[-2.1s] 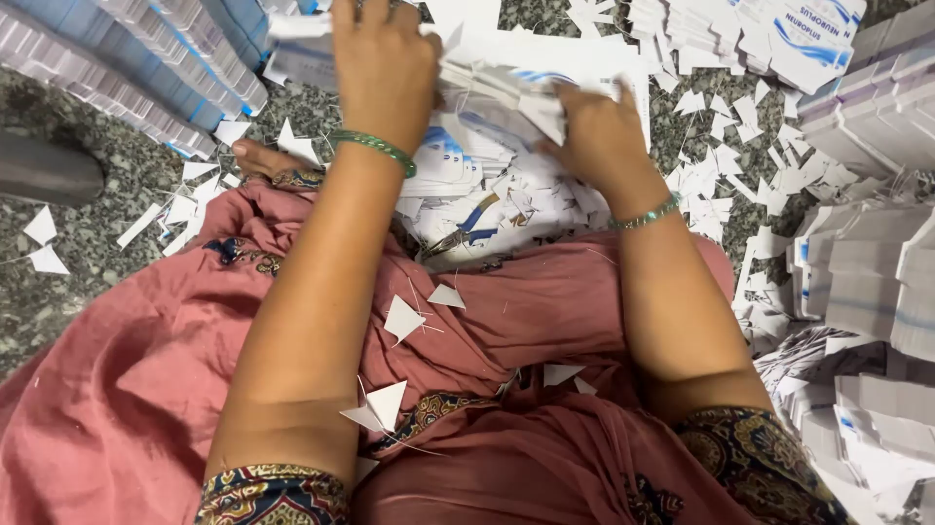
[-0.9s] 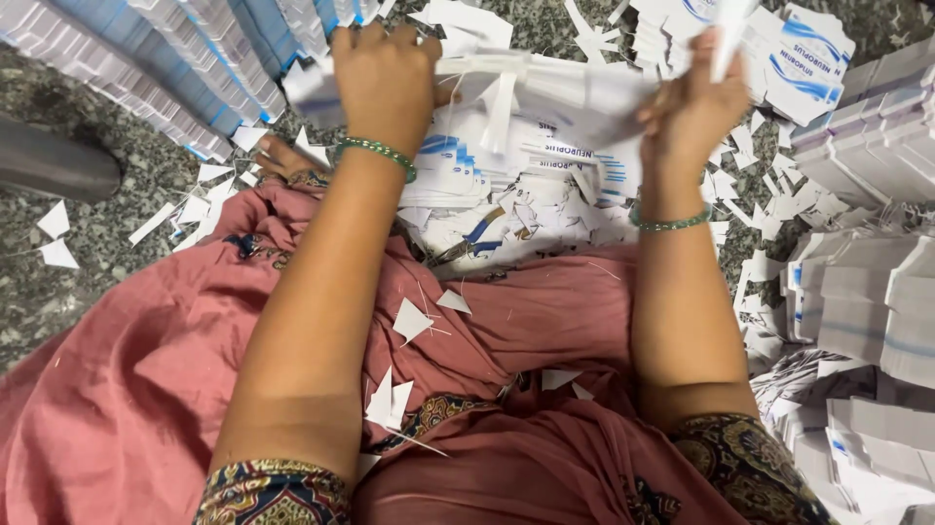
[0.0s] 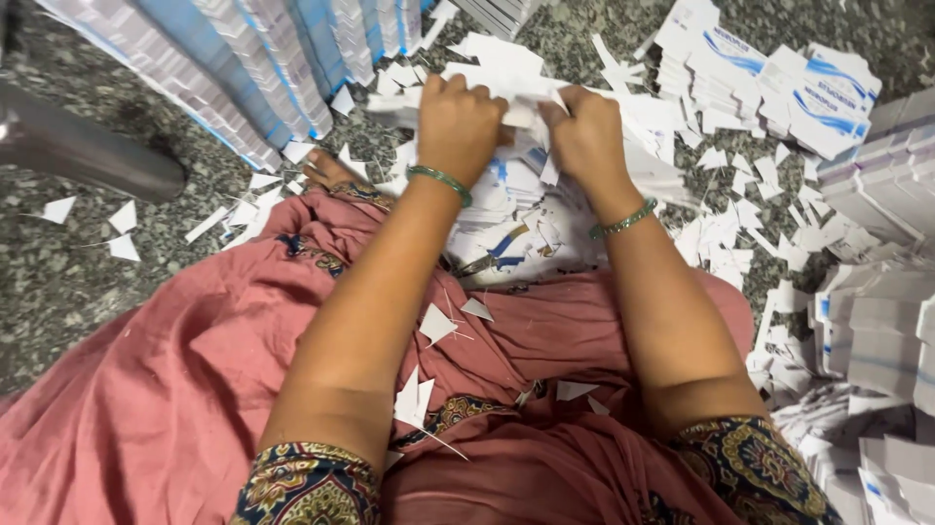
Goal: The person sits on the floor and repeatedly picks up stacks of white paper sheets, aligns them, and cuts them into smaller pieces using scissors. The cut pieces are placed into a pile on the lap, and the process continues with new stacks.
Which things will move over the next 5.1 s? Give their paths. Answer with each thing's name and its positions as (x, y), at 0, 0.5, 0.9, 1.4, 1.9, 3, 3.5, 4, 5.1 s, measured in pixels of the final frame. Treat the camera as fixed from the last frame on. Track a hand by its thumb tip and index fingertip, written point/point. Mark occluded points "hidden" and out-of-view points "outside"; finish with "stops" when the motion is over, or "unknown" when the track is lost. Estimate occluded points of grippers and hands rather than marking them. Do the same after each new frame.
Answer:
stack of printed carton sheets: (523, 120) (526, 128) (533, 130) (532, 140) (535, 135) (520, 115) (520, 121) (515, 125) (456, 44)
left hand: (509, 134)/(495, 120) (500, 120)/(495, 126) (511, 148)/(498, 134) (507, 149)/(493, 133) (510, 132)/(504, 145) (486, 136)/(456, 112) (502, 141)/(474, 106) (494, 131)/(467, 74) (426, 81)/(370, 46)
right hand: (543, 102)/(551, 103) (556, 97)/(562, 102) (567, 96)/(581, 124) (607, 112)/(598, 96) (543, 123)/(580, 125) (626, 131)/(637, 127) (794, 71)/(828, 53) (630, 167)/(651, 130) (540, 80)/(568, 44)

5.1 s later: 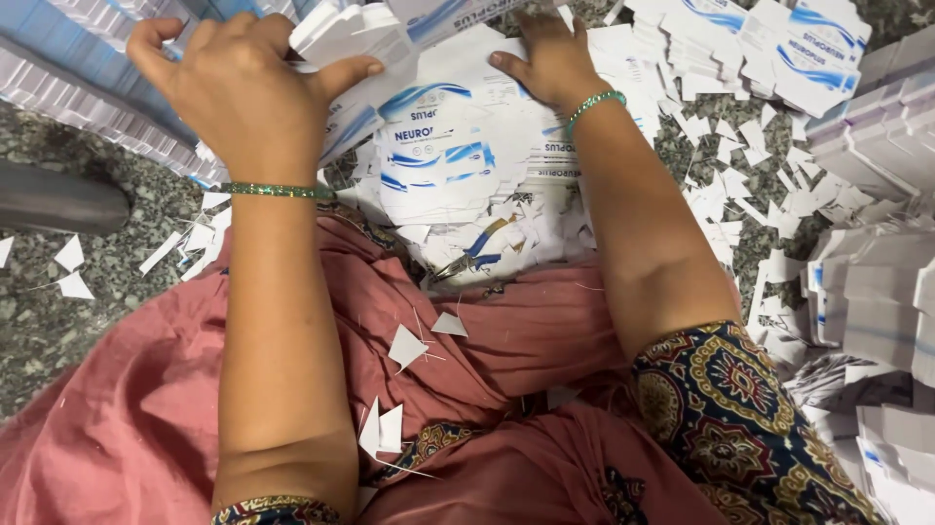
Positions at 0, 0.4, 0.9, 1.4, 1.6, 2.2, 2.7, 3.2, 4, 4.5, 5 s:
stack of printed carton sheets: (383, 44) (404, 70) (453, 99) (500, 131) (505, 131) (444, 158) (425, 163) (410, 162) (400, 174) stops
left hand: (357, 89)/(287, 60) (379, 106)/(313, 81) (428, 135)/(367, 118) (475, 144)/(432, 123) (471, 147)/(433, 118) (480, 163)/(459, 149) (517, 157)/(455, 139) (513, 152)/(478, 136) (521, 172)/(485, 155) (523, 158)/(486, 149) (527, 162)/(489, 156)
right hand: (493, 61)/(519, 16) (493, 104)/(535, 96) (505, 144)/(531, 128) (706, 101)/(730, 63) (593, 163)/(615, 126) (530, 171)/(553, 128) (533, 161)/(545, 135) (521, 151)/(532, 138) (539, 179)/(572, 117) (504, 223)/(512, 218) (565, 157)/(575, 171)

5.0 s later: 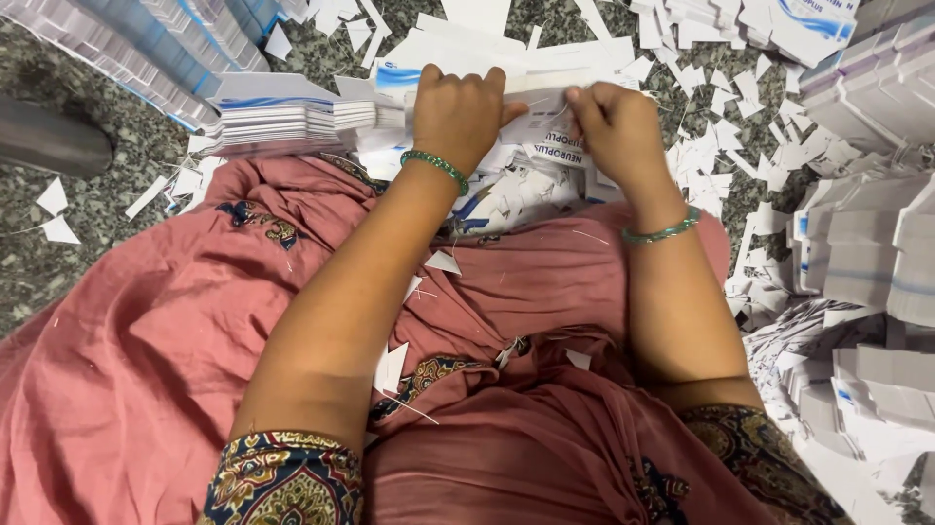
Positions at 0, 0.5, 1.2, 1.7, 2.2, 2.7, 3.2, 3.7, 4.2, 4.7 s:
blue-handled pliers: (465, 216) (458, 219) (513, 204) (654, 134) (601, 117) (608, 138) (586, 192) (644, 129) (596, 119) (736, 135)
left hand: (525, 108)/(485, 99) (521, 100)/(480, 82) (511, 97)/(509, 91) (511, 104)/(503, 92) (502, 125)/(507, 103) (510, 124)/(495, 95) (507, 112)/(496, 87) (502, 116)/(493, 91) stops
right hand: (566, 100)/(574, 118) (476, 211)/(474, 204) (517, 229)/(540, 213) (643, 164)/(639, 157) (640, 134)/(648, 139) (645, 167)/(640, 161) (590, 237)/(591, 239) (675, 182)/(668, 169) (624, 146)/(622, 143) (687, 214)/(705, 201)

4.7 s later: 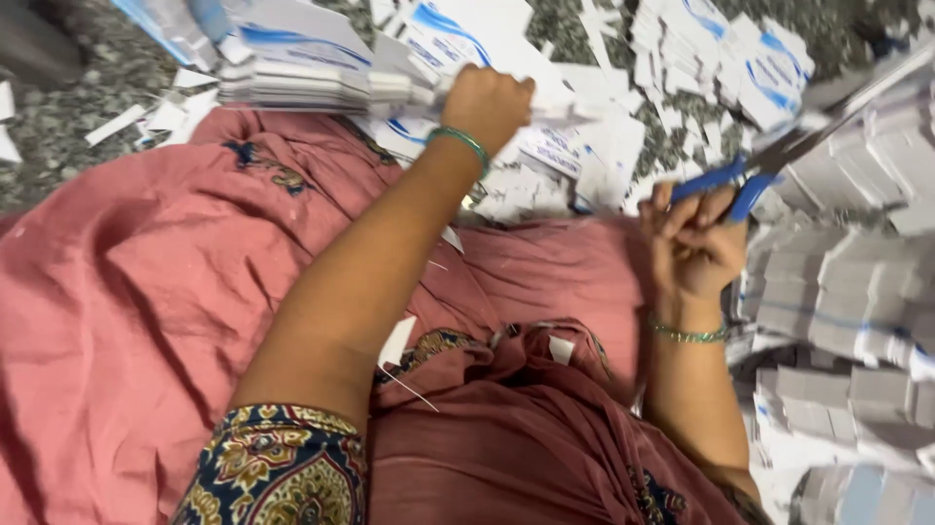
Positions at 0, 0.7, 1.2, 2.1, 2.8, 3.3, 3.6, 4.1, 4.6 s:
stack of printed carton sheets: (402, 88) (444, 18) (510, 12) hidden hidden hidden hidden hidden hidden
stack of printed carton sheets: (538, 134) (538, 134) (538, 134) (538, 134) (533, 105) (535, 108) (623, 59) (589, 55) (656, 68)
blue-handled pliers: (738, 178) (503, 221) (501, 217) (498, 208) stops
left hand: (526, 118)/(515, 99) outside outside (415, 42)/outside (424, 73)/(388, 66) (448, 65)/(408, 48) (484, 24)/outside (459, 63)/(438, 14) (501, 95)/(479, 61)
right hand: (690, 240)/(707, 231) (497, 265)/(489, 227) (585, 70)/(557, 35) (754, 70)/(771, 69) (596, 118)/(661, 99) (624, 108)/(655, 130) (659, 84)/(701, 42) (615, 119)/(638, 84) (514, 97)/(535, 38)

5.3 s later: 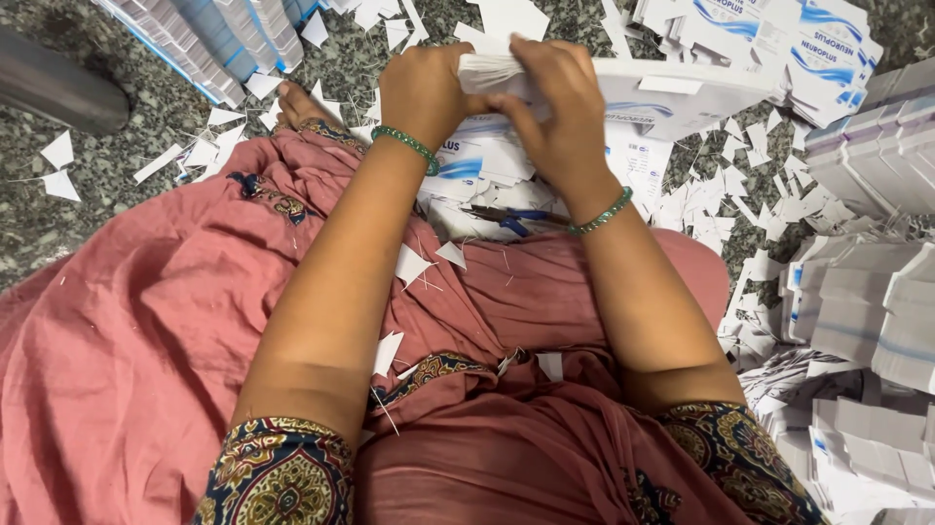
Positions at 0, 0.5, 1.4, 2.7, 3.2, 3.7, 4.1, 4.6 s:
stack of printed carton sheets: (599, 90) (603, 123) (617, 114) (621, 127) (630, 125) (625, 126) stops
right hand: (509, 85)/(517, 51) (514, 88)/(522, 63) (542, 67)/(547, 68) (510, 95)/(541, 64) (512, 98)/(540, 68) (513, 97)/(541, 67) (524, 95)/(539, 61) (536, 88)/(535, 70)

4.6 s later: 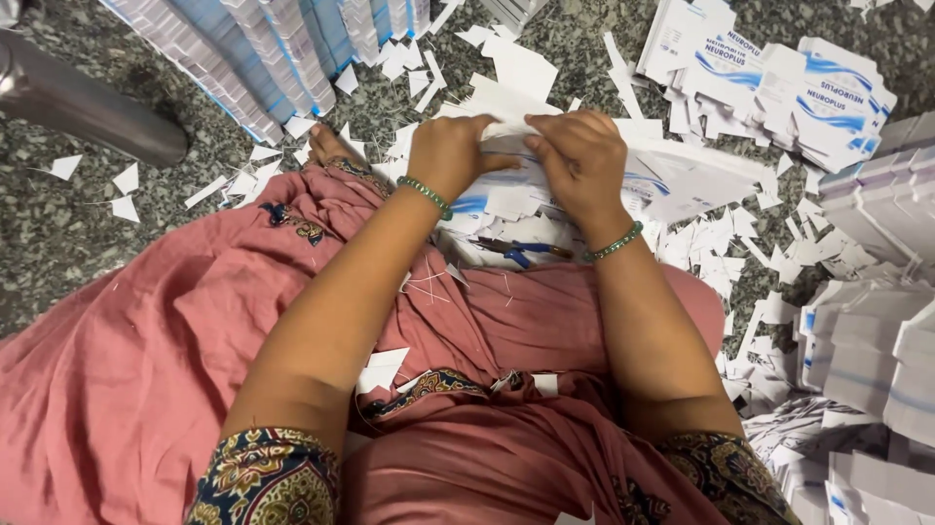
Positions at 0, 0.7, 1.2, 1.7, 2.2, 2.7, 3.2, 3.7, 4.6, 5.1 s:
stack of printed carton sheets: (606, 168) (577, 168) (589, 167) (583, 170) (582, 182) (578, 193) (574, 195) (586, 168) (592, 190) (596, 183)
left hand: (521, 169)/(491, 115) (504, 177)/(483, 141) (505, 172)/(480, 141) (517, 171)/(491, 157) (521, 174)/(491, 158) (522, 182)/(494, 161) (512, 179)/(486, 154) (514, 159)/(484, 138) (522, 181)/(493, 163) (513, 176)/(487, 158)
right hand: (530, 137)/(529, 121) (585, 91)/(571, 114) (523, 164)/(537, 123) (601, 93)/(588, 108) (544, 138)/(565, 159) (531, 147)/(562, 163) (574, 139)/(561, 157) (587, 130)/(600, 97) (542, 149)/(564, 170) (591, 167)/(609, 135)

